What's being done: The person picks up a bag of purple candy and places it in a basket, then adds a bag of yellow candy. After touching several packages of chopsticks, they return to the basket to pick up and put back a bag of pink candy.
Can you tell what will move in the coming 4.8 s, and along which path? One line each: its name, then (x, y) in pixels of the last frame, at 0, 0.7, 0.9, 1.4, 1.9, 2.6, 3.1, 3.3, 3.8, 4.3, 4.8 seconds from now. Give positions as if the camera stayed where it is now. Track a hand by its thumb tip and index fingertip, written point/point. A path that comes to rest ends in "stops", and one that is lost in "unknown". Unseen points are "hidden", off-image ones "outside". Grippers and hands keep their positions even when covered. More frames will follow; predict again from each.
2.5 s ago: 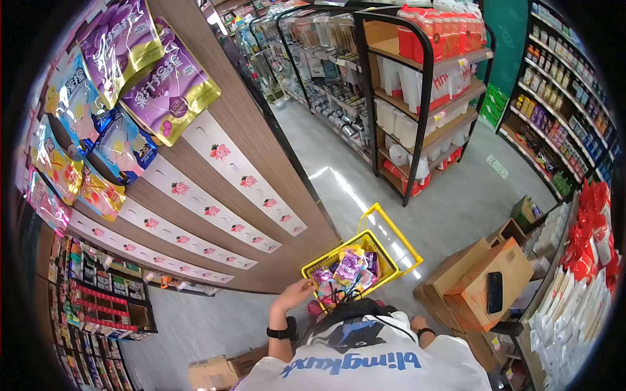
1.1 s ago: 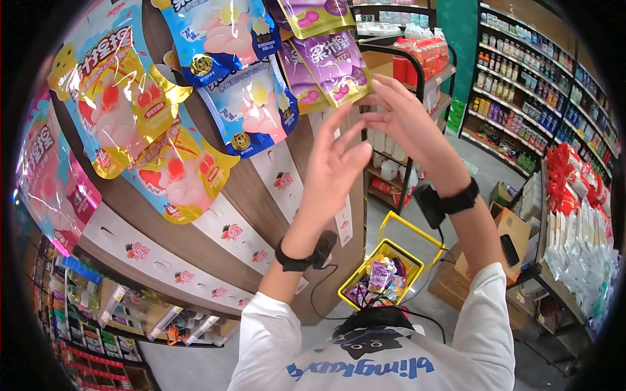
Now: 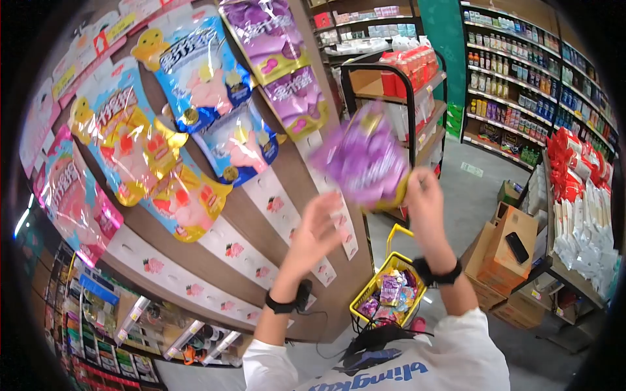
purple grape candy bag: (364, 159) (360, 289) (350, 286) (361, 299) (352, 293) (381, 287) (410, 269) (424, 266) (426, 258) (418, 257) (400, 280)
left hand: (344, 226)/(338, 201) (372, 301)/(369, 282) (358, 296)/(354, 284) (359, 303)/(355, 295) (354, 313)/(348, 305) (388, 308)/(383, 296) (424, 277)/(417, 269) (430, 267)/(422, 263) (433, 257)/(422, 260) (427, 253)/(418, 251) (389, 271)/(383, 271)
right hand: (411, 178)/(408, 179) (383, 301)/(380, 286) (369, 293)/(365, 281) (363, 321)/(357, 305) (364, 315)/(362, 304) (398, 301)/(396, 292) (433, 267)/(432, 264) (444, 256)/(443, 253) (442, 246)/(437, 256) (431, 248)/(428, 251) (410, 276)/(407, 277)

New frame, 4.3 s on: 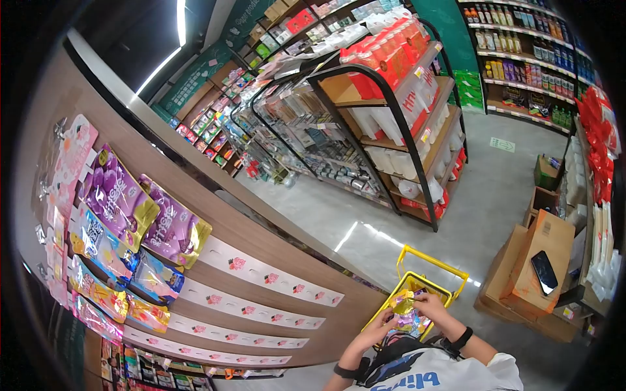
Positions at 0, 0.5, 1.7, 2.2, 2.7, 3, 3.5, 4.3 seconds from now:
purple grape candy bag: (405, 305) (406, 310) (392, 318) stops
yellow and light blue candy bag: (146, 313) (146, 313) (146, 313) (146, 313) (149, 306) (151, 301) (209, 312) (327, 342)
left hand: (396, 319)/(394, 309) (350, 336)/(352, 329) (285, 357)/(291, 345) (197, 360)/(183, 338) (160, 346)/(154, 320) (160, 350)/(153, 319) (225, 349)/(216, 329) (311, 372)/(313, 365)
right hand: (412, 303)/(412, 302) (413, 310)/(412, 309) (415, 308)/(420, 302) (226, 326)/(222, 317) (158, 323)/(154, 306) (157, 326)/(153, 311) (213, 329)/(218, 326) (299, 363)/(311, 357)

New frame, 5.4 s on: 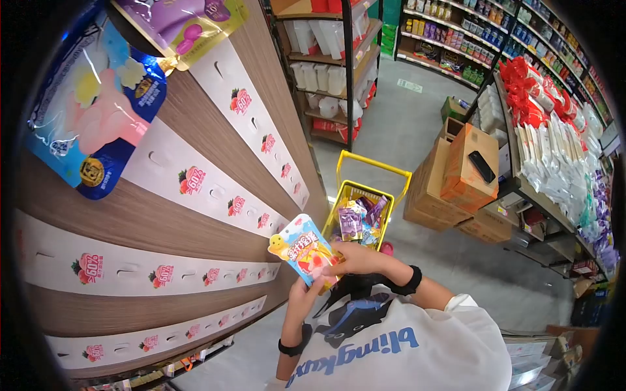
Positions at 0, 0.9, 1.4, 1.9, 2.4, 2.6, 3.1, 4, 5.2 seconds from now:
yellow and light blue candy bag: (306, 251) (370, 211) (352, 208) stops
blue candy bag: (93, 112) (93, 112) (93, 112) (93, 112) (93, 112) (93, 112) (79, 103) (331, 246) (336, 275)
left hand: (320, 278)/(322, 273) (355, 237)/(356, 235) (353, 218)/(352, 218) (336, 233)/(332, 227) (239, 229)/(204, 195) (171, 220)/(101, 197) (54, 209)/(56, 159) (336, 276)/(334, 260) (354, 296)/(350, 291)
right hand: (324, 274)/(326, 258) (378, 191)/(376, 194) (388, 186)/(386, 191) (403, 172)/(399, 174) (348, 127)/(334, 125) (242, 121)/(215, 111) (122, 79)/(118, 70) (345, 266)/(343, 248) (363, 302)/(358, 288)

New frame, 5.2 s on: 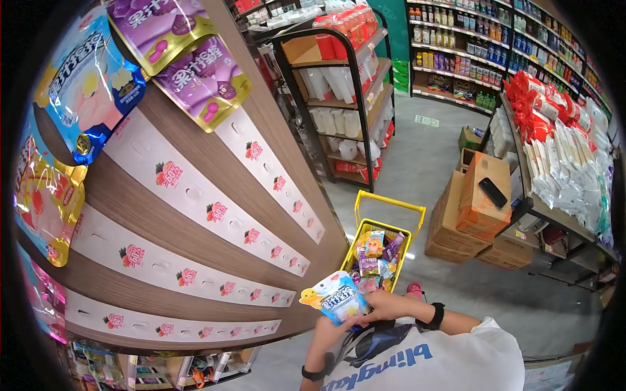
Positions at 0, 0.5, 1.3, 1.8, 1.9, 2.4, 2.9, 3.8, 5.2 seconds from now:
blue candy bag: (338, 298) (376, 278) (404, 255) (401, 250) (403, 245) (391, 246) (386, 236) (397, 231) (383, 226)
left hand: (354, 318)/(352, 314) (392, 297)/(384, 293) (409, 271)/(401, 265) (408, 265)/(399, 259) (411, 261)/(401, 255) (399, 261)/(392, 254) (396, 259)/(385, 254) (393, 256)/(394, 260) (385, 258)/(384, 259)
right hand: (361, 323)/(359, 312) (398, 299)/(394, 285) (422, 264)/(416, 252) (411, 261)/(405, 252) (414, 254)/(405, 245) (402, 258)/(395, 248) (407, 259)/(399, 257) (414, 246)/(406, 251) (399, 250)/(392, 248)

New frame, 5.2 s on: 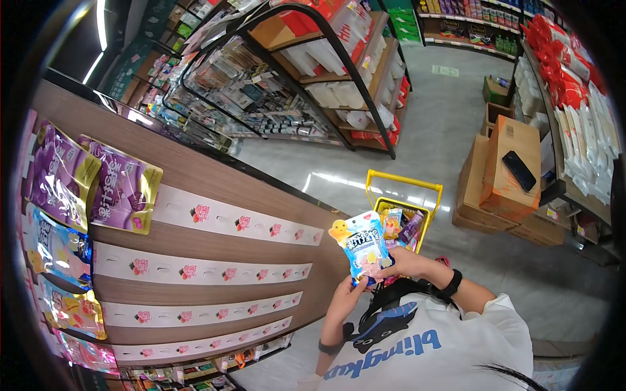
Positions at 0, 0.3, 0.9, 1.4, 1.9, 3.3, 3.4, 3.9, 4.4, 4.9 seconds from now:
blue candy bag: (363, 246) (358, 255) (366, 261) (372, 258) (408, 242) (382, 258) stops
purple grape candy bag: (124, 191) (124, 191) (124, 191) (124, 191) (124, 191) (124, 191) (124, 191) (108, 182) (214, 190) (410, 223)
left hand: (366, 279)/(368, 276) (368, 287)/(366, 286) (375, 293)/(370, 291) (372, 293)/(368, 288) (367, 306)/(364, 296) (167, 260)/(127, 253) (166, 253)/(128, 247) (143, 250)/(110, 238) (244, 246)/(239, 223) (421, 256)/(418, 248)
right hand: (378, 275)/(374, 269) (376, 289)/(368, 272) (381, 295)/(375, 273) (384, 294)/(380, 272) (404, 257)/(405, 253) (159, 211)/(164, 169) (151, 210)/(153, 183) (115, 189)/(118, 181) (281, 212)/(286, 208) (437, 250)/(425, 230)

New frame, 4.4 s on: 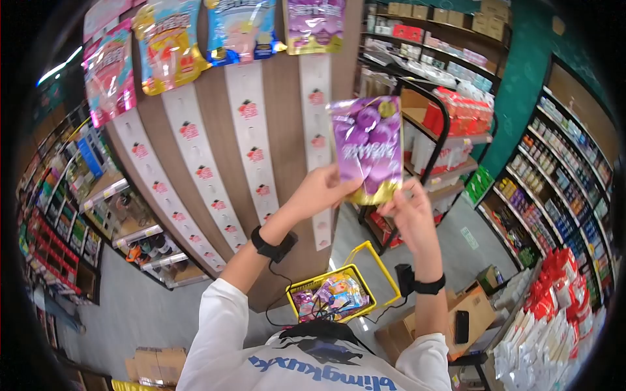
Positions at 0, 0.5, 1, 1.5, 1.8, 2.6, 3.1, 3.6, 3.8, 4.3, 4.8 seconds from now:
purple grape candy bag: (368, 149) (412, 264) (385, 256) (316, 255) (305, 256) (293, 273) (277, 265) (276, 266) (278, 264) (285, 260) (303, 255)
left hand: (359, 184)/(356, 174) (401, 288)/(399, 285) (375, 274)/(373, 272) (306, 256)/(311, 248) (301, 248)/(303, 246) (287, 267)/(289, 264) (272, 256)/(273, 254) (273, 264)/(280, 259) (276, 262)/(281, 258) (276, 261)/(283, 255) (285, 271)/(289, 267)
right hand: (398, 191)/(399, 192) (416, 288)/(414, 275) (382, 278)/(384, 265) (323, 254)/(326, 246) (312, 257)/(317, 250) (294, 272)/(299, 267) (281, 270)/(289, 262) (271, 284)/(278, 273) (271, 283)/(278, 272) (280, 280)/(287, 271) (289, 276)/(298, 270)

